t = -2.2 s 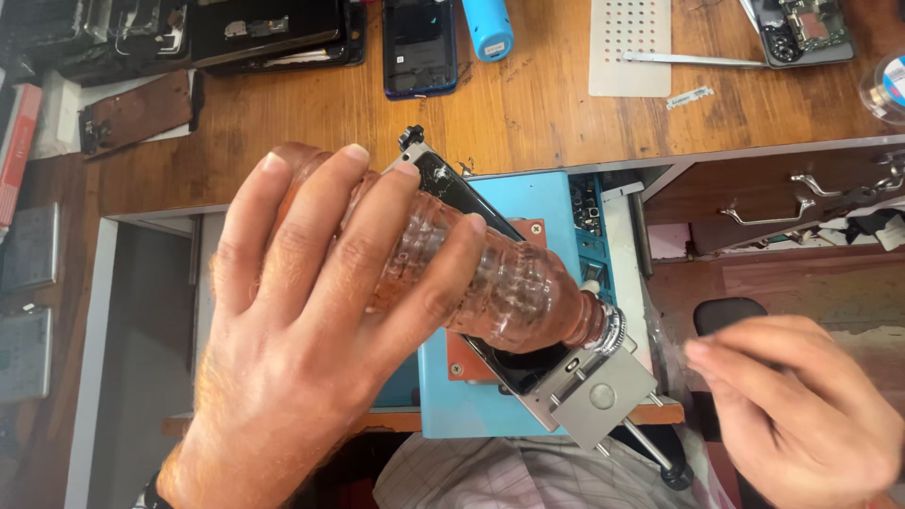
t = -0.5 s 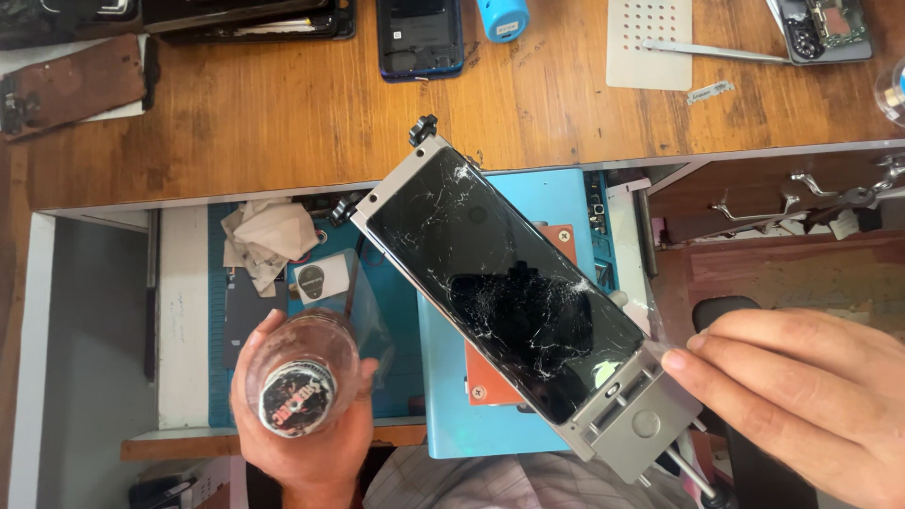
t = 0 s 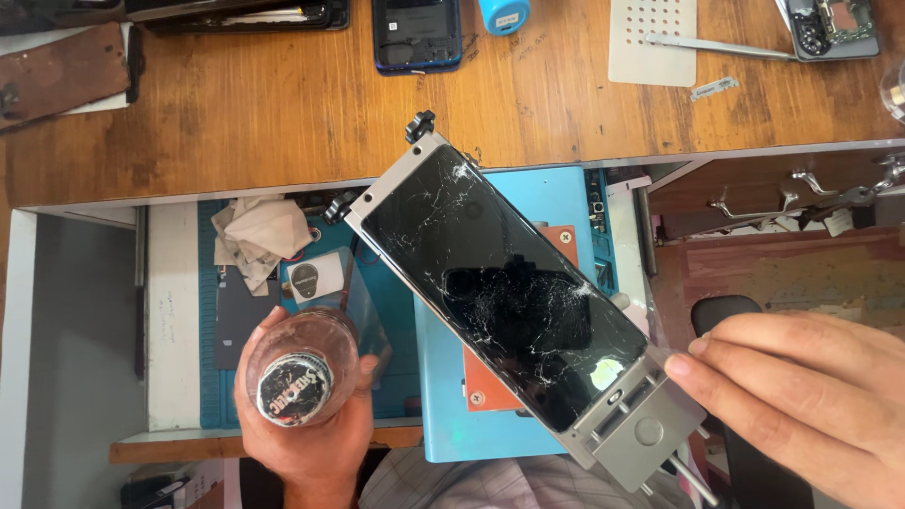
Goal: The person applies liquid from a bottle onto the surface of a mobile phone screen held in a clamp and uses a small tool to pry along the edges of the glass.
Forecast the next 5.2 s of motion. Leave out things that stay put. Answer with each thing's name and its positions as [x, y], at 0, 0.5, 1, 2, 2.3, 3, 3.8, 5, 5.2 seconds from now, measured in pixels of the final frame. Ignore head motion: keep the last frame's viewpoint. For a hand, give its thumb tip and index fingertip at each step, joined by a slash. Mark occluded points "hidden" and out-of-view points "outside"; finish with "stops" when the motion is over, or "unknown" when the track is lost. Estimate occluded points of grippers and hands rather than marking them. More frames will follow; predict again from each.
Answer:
clear plastic bottle with printed cap: [301, 368] [312, 361] [315, 356] [323, 357] [324, 357] stops
thin transparent plastic pry sheet: [667, 342] [671, 344] [668, 350] [663, 352] [663, 355] stops
left hand: [376, 354]/[265, 331] [385, 350]/[268, 325] [385, 347]/[280, 320] [387, 349]/[285, 320] [388, 349]/[286, 320] stops
right hand: [740, 415]/[679, 352] [739, 410]/[673, 360] [755, 397]/[678, 366] [741, 395]/[669, 370] [728, 388]/[666, 373] [736, 399]/[668, 380] [716, 399]/[665, 382] [705, 405]/[661, 389] [705, 404]/[657, 378]

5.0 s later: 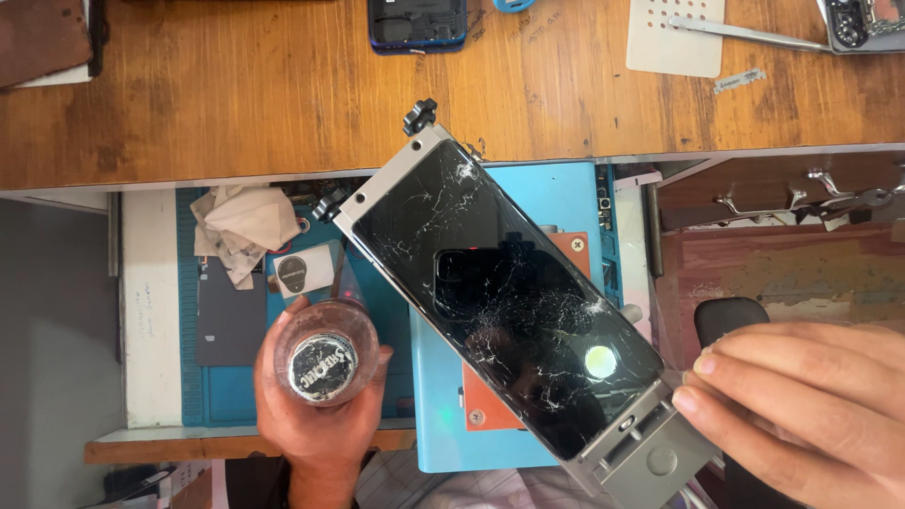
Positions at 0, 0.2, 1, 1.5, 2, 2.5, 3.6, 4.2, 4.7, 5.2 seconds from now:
right hand: [722, 414]/[681, 401] [723, 414]/[678, 389] [735, 424]/[673, 386] [716, 418]/[671, 391] [688, 407]/[671, 395] [697, 423]/[666, 394] [687, 411]/[666, 392] [687, 413]/[670, 394] [696, 412]/[669, 394] [686, 411]/[669, 395]

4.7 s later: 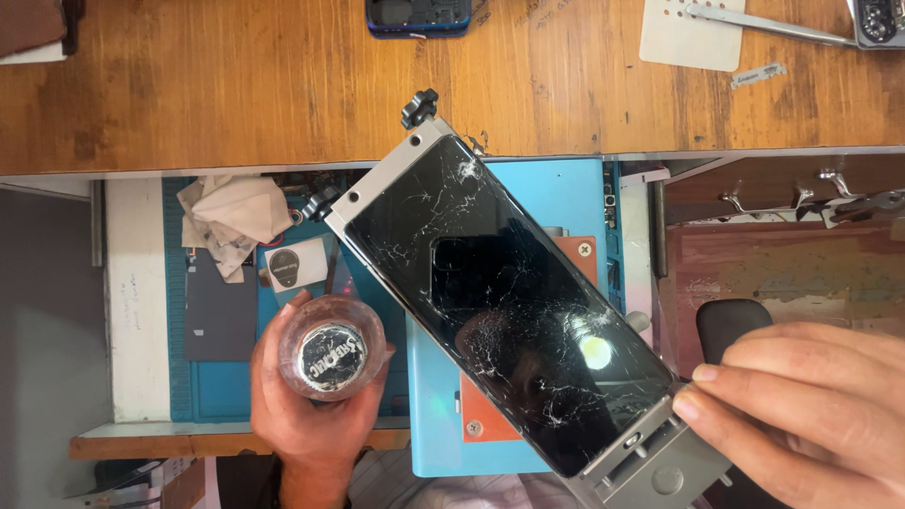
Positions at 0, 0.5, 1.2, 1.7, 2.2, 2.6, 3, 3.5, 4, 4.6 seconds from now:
right hand: [701, 420]/[676, 403] [692, 418]/[676, 405] [712, 416]/[678, 393] [725, 423]/[689, 404] [695, 415]/[679, 408] [691, 424]/[680, 405] [703, 417]/[685, 401] [704, 423]/[687, 400] [703, 418]/[684, 400] [724, 424]/[686, 395]

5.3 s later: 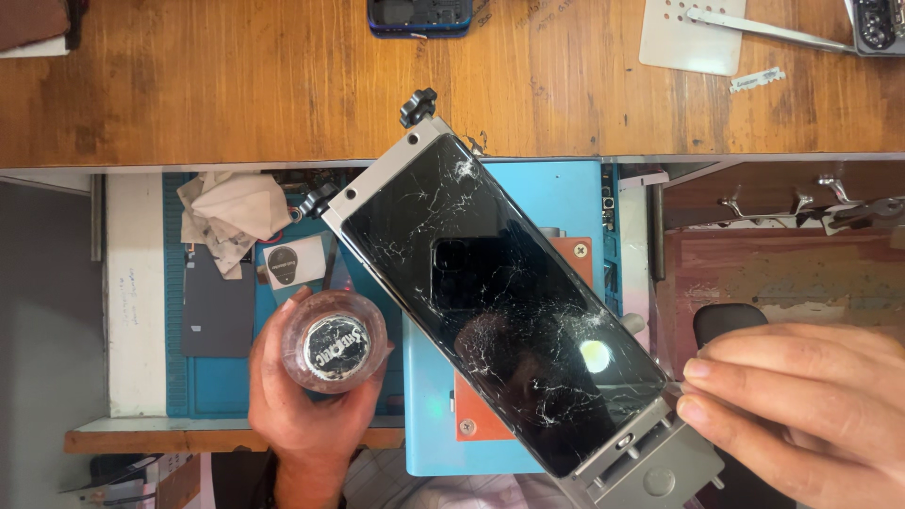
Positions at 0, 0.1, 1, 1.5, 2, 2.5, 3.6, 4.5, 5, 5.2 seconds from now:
right hand: [710, 426]/[684, 402] [715, 432]/[686, 404] [710, 425]/[685, 403] [717, 413]/[685, 401] [723, 414]/[685, 393] [740, 400]/[688, 392] [717, 416]/[681, 401] [713, 414]/[684, 398] [710, 420]/[681, 396] [709, 420]/[680, 393]

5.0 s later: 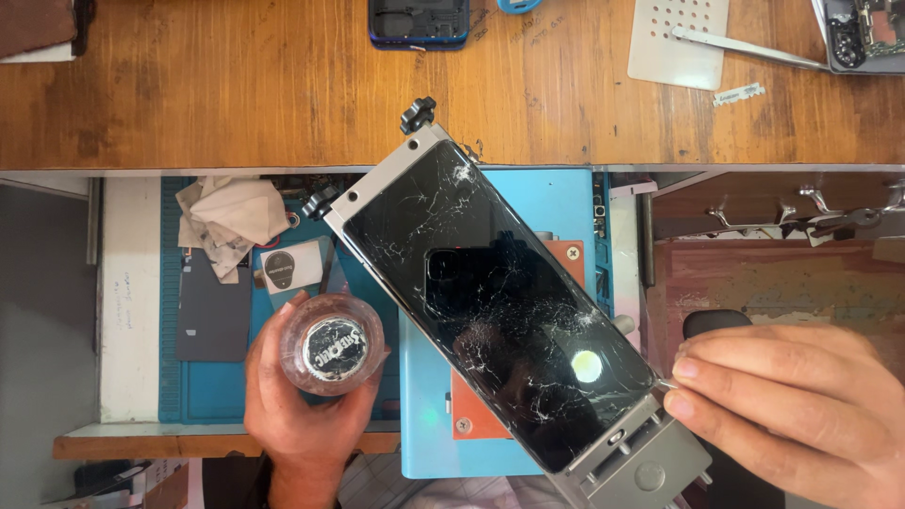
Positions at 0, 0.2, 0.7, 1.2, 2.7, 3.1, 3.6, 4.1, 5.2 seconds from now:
right hand: [702, 419]/[674, 395] [702, 420]/[673, 392] [745, 428]/[688, 404] [726, 426]/[671, 398] [738, 418]/[681, 395] [728, 406]/[678, 400] [695, 425]/[677, 400] [736, 429]/[675, 398] [725, 442]/[678, 395]

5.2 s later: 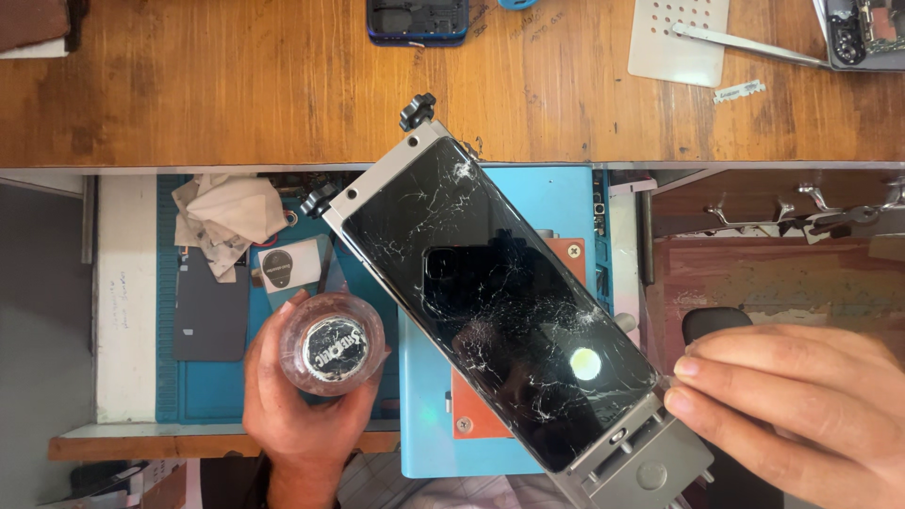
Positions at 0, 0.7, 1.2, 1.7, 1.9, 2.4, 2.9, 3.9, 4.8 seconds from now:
right hand: [725, 439]/[678, 392] [730, 417]/[679, 391] [725, 434]/[687, 386] [681, 399]/[672, 381] [679, 398]/[670, 380] [673, 397]/[683, 370] [703, 415]/[688, 392] [693, 430]/[677, 398] [742, 416]/[676, 389]

